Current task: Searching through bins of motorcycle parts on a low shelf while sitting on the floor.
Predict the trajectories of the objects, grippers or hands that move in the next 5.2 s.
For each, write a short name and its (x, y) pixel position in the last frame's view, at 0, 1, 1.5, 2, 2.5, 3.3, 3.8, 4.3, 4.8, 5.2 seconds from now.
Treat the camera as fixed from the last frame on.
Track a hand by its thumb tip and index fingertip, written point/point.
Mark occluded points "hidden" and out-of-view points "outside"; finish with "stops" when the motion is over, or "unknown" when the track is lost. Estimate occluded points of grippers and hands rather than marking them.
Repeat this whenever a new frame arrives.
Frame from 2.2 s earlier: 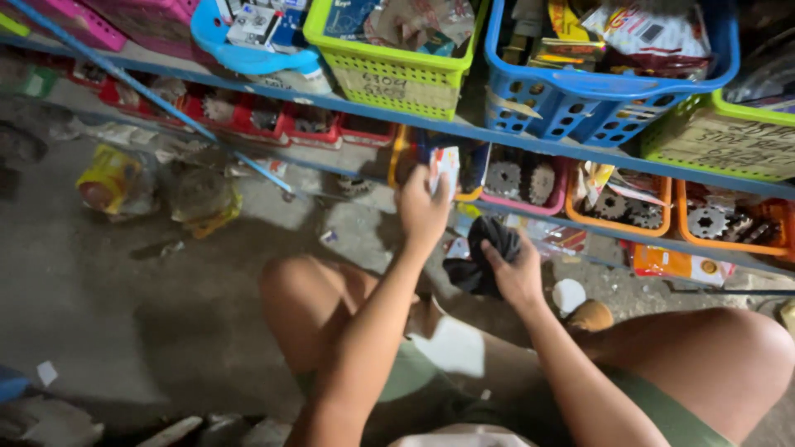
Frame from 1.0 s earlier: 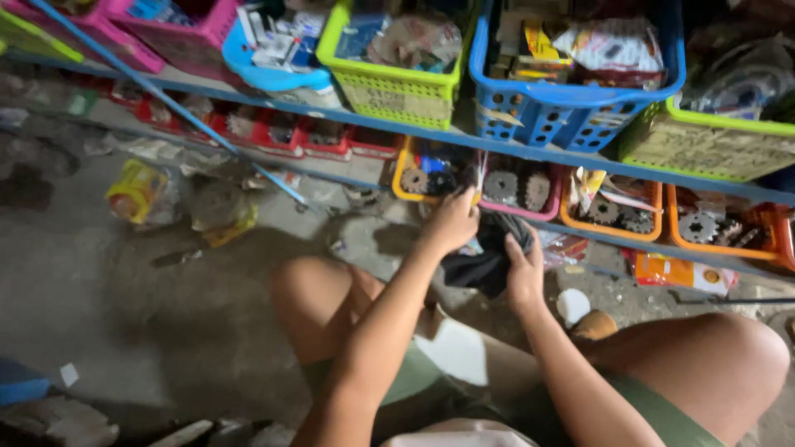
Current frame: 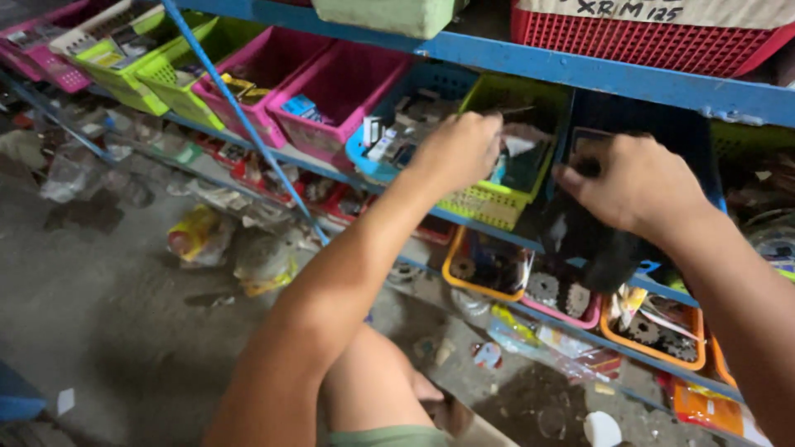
black cloth rag: (594, 242) (589, 228) (587, 213) (579, 207) (591, 214) (582, 210) (576, 214) (546, 227) (583, 286) (717, 309)
dusty clear plastic parts packet with red print: (519, 139) (563, 123) (553, 118) (546, 122) (531, 149) (537, 130) (532, 137) (514, 163) (557, 210) (659, 157)
left hand: (494, 142)/(484, 145) (486, 123)/(482, 119) (534, 89)/(531, 84) (487, 121)/(501, 121) (500, 126)/(496, 118) (487, 107)/(487, 122) (558, 142)/(542, 132) (517, 183)/(513, 172) (581, 227)/(581, 215) (662, 164)/(628, 158)
right hand: (567, 177)/(582, 175) (571, 129)/(597, 78) (577, 118)/(595, 91) (569, 126)/(570, 103) (543, 156)/(547, 156) (588, 132)/(596, 89) (538, 157)/(551, 119) (553, 174)/(556, 169) (621, 220)/(627, 209) (713, 220)/(724, 200)

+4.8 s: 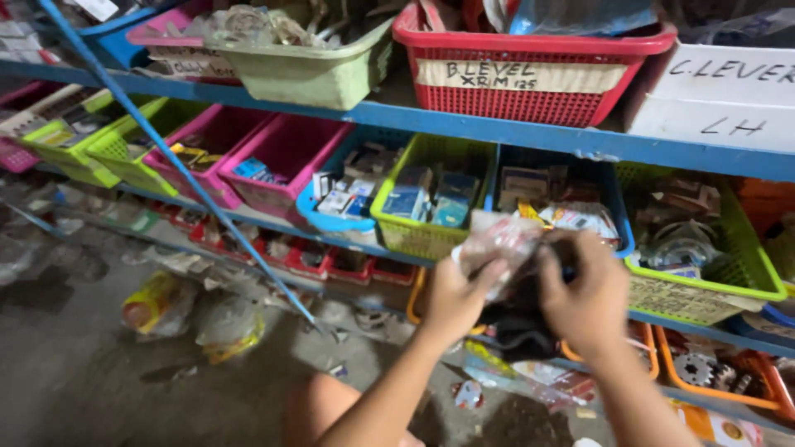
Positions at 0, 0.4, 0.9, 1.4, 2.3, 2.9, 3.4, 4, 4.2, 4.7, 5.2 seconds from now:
black cloth rag: (524, 317) (643, 320) (618, 307) (597, 316) (518, 423) (515, 414) (502, 416) (503, 377) (470, 355) (519, 369) (484, 376)
dusty clear plastic parts packet with red print: (499, 246) (583, 188) (589, 186) (574, 195) (479, 347) (476, 348) (470, 361) (466, 348) (466, 350) (465, 353) hidden
sprocket in white and red packet: (581, 221) (581, 221) (581, 221) (587, 237) (505, 349) (515, 341) (479, 344) (475, 338) (483, 336) (479, 343) (459, 348)
left hand: (511, 263)/(510, 252) (573, 198)/(548, 194) (579, 201)/(553, 192) (583, 204)/(571, 187) (479, 340)/(477, 340) (483, 340)/(484, 348) (451, 327)/(468, 339) (477, 354)/(464, 340) (476, 365)/(467, 345) (481, 348)/(453, 338) (473, 370)/(464, 347)
right hand: (545, 252)/(547, 242) (622, 242)/(629, 223) (608, 237)/(616, 222) (596, 238)/(611, 195) (512, 358)/(512, 352) (526, 360)/(524, 361) (495, 360)/(497, 352) (551, 349)/(544, 339) (458, 376)/(461, 352) (535, 347)/(543, 336) (491, 363)/(490, 349)

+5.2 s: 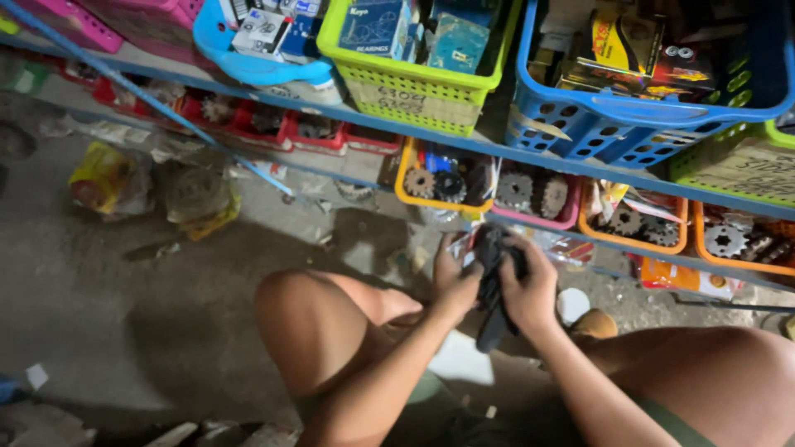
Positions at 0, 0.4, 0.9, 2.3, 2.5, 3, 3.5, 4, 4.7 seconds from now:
sprocket in white and red packet: (465, 246) (464, 263) (480, 241) (489, 230) (489, 235) (489, 239) (500, 231) (509, 225) (483, 259)
left hand: (480, 262)/(470, 236) (459, 237)/(466, 231) (503, 246)/(468, 233) (476, 229)/(466, 228) (487, 228)/(455, 222) (452, 223)/(465, 233) (489, 232)/(481, 223) (482, 221)/(482, 228) (475, 244)/(480, 250)
right hand: (504, 259)/(504, 244) (477, 268)/(500, 239) (493, 258)/(509, 242) (513, 246)/(539, 232) (510, 253)/(525, 247) (486, 291)/(491, 277) (494, 285)/(505, 266) (485, 265)/(504, 242) (505, 266)/(507, 235)

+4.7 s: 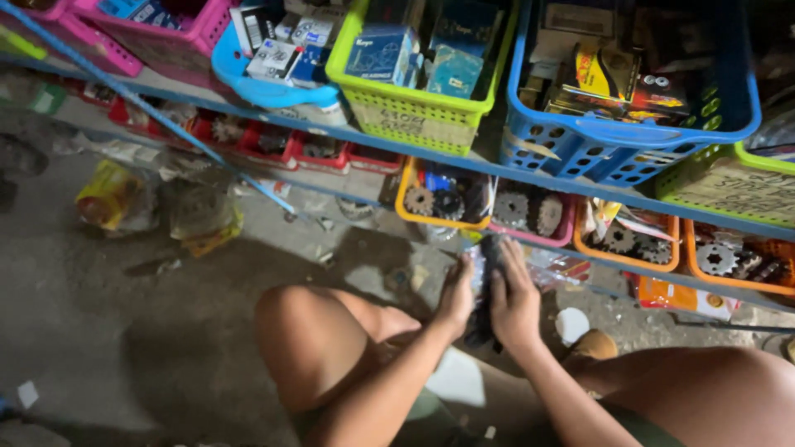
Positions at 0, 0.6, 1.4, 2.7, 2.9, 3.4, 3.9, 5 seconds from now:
black cloth rag: (488, 286) (488, 267) (468, 288) (502, 302) (495, 311) (496, 302) (472, 274) (418, 223)
dusty clear plastic parts packet with red print: hidden hidden hidden (464, 255) (468, 254) (470, 259) (445, 247) (375, 208)
sprocket in white and red packet: (475, 267) (470, 258) (483, 244) (483, 242) (497, 243) (525, 233) (516, 198) (478, 176)
left hand: (467, 251)/(472, 259) (470, 238)/(475, 243) (449, 238)/(467, 247) (466, 229)/(463, 231) (485, 244)/(481, 242) (519, 267)/(504, 259) (489, 250)/(471, 243) (414, 203)/(400, 207)
right hand: (495, 273)/(496, 242) (488, 261)/(489, 235) (470, 296)/(465, 266) (521, 253)/(510, 254) (505, 257)/(505, 257) (538, 247)/(534, 248) (529, 205)/(527, 226) (469, 180)/(481, 178)

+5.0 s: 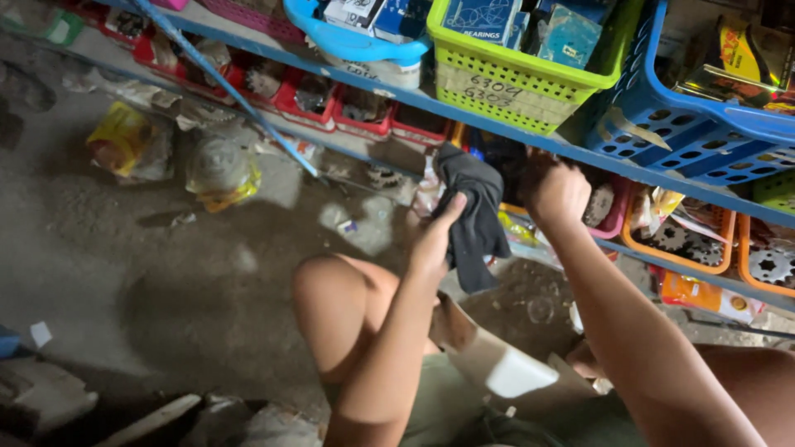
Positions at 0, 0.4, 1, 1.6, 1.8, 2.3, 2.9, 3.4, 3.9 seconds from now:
black cloth rag: (475, 214) (477, 224) (539, 238) (515, 227) (533, 228) (533, 229) (534, 240) stops
dusty clear plastic parts packet with red print: (429, 192) (435, 196) (487, 217) (506, 257) (512, 271) (507, 249) (501, 254) (496, 253) (495, 223)
left hand: (476, 192)/(453, 193) (478, 189)/(453, 190) (473, 205)/(478, 207) (501, 225)/(493, 222) (522, 219)/(512, 227) (496, 221)/(504, 233) (496, 215)/(500, 230) (485, 222)/(494, 238) (470, 213)/(495, 221)
right hand: (522, 171)/(534, 170) (523, 168)/(531, 176) (552, 245)/(548, 239) (511, 256)/(548, 221) (534, 232)/(545, 221) (524, 250)/(537, 250) (524, 251)/(544, 234) (521, 256)/(538, 250) (516, 267)/(534, 270)

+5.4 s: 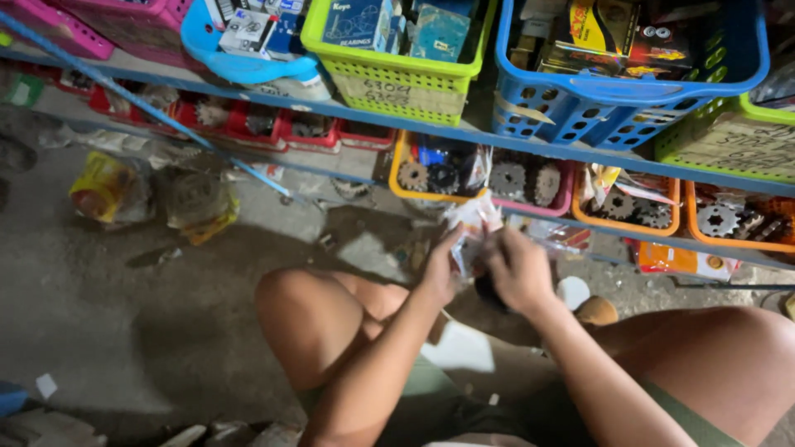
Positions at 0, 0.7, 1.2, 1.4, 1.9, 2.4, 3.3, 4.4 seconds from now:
black cloth rag: (491, 289) (498, 302) (473, 233) (475, 225) (484, 229) (501, 232) (512, 281) (488, 243)
dusty clear plastic parts packet with red print: (472, 232) (468, 236) (440, 242) (444, 238) (452, 228) (462, 217) (461, 224) (465, 228)
left hand: (462, 225)/(470, 229) (460, 219)/(448, 216) (448, 231)/(440, 227) (452, 234)/(449, 230) (459, 238)/(466, 234) (456, 231)/(464, 231) (448, 221)/(446, 219) (474, 230)/(469, 223)
right hand: (492, 255)/(495, 252) (511, 243)/(510, 232) (474, 252)/(488, 239) (459, 255)/(478, 244) (469, 253)/(489, 240) (519, 227)/(533, 234) (506, 241)/(502, 243) (482, 235)/(481, 229)

